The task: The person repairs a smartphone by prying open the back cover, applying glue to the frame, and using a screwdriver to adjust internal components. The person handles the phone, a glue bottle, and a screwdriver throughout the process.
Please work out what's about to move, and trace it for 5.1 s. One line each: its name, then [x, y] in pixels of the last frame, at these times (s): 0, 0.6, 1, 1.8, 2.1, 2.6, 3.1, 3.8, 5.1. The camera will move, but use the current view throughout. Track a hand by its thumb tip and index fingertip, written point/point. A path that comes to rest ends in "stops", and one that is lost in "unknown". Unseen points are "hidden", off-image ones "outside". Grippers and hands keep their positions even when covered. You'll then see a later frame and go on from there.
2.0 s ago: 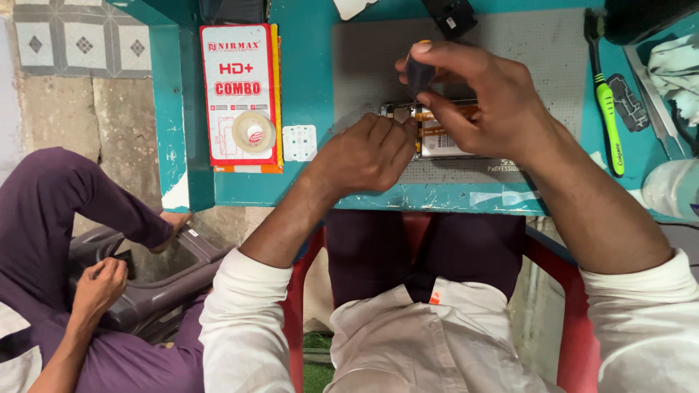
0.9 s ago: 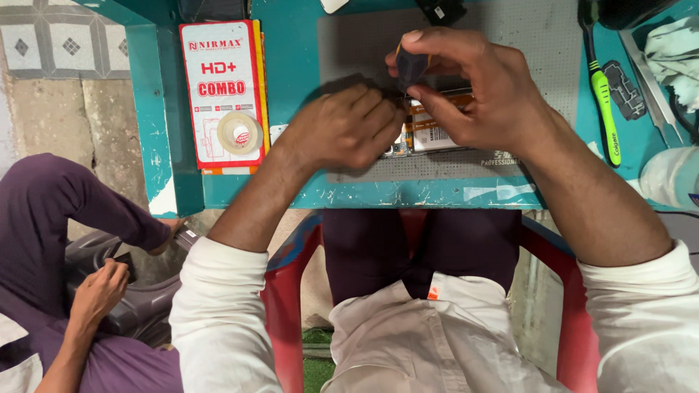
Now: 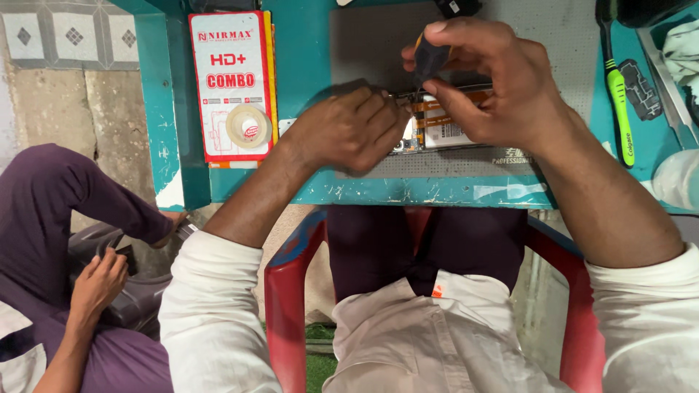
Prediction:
black and orange screwdriver: [429, 57] [427, 59] [429, 59] [421, 69] [434, 58] [445, 50] [442, 48] [443, 45] [477, 17]
left hand: [388, 128]/[400, 111] [396, 125]/[394, 111] [389, 127]/[401, 106] [441, 175]/[434, 148] [408, 135]/[389, 105] [428, 153]/[408, 116] [427, 160]/[417, 114] [401, 114]/[399, 94] [388, 97]/[392, 97]
right hand: [424, 78]/[435, 33] [424, 80]/[434, 37] [424, 79]/[436, 36] [413, 102]/[432, 48] [418, 94]/[441, 37] [422, 84]/[449, 16] [418, 91]/[444, 15] [424, 83]/[440, 14] [475, 46]/outside

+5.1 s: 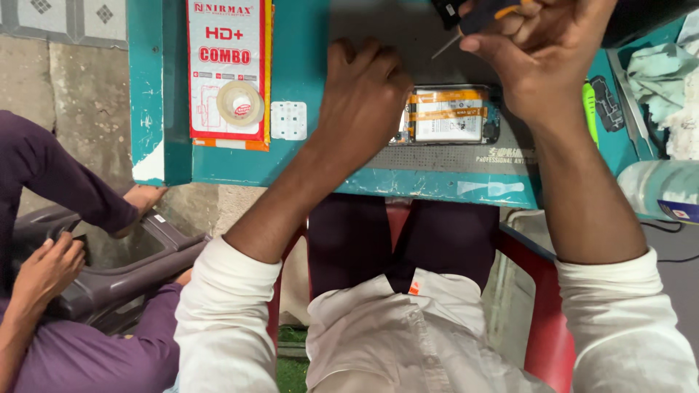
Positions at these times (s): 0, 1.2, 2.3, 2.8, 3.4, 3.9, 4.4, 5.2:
black and orange screwdriver: [486, 16] [448, 22] stops
left hand: [394, 87]/[399, 87] [361, 76]/[375, 55] [396, 122]/[383, 88] [413, 139]/[394, 92] [406, 144]/[405, 94] [405, 145]/[403, 95] stops
right hand: [482, 44]/outside [476, 54]/[457, 8] [441, 98]/[444, 83] [504, 52]/[504, 45] [513, 75]/[505, 86] [504, 71]/[496, 84] [497, 93]/[495, 86] [491, 97]/[489, 87]

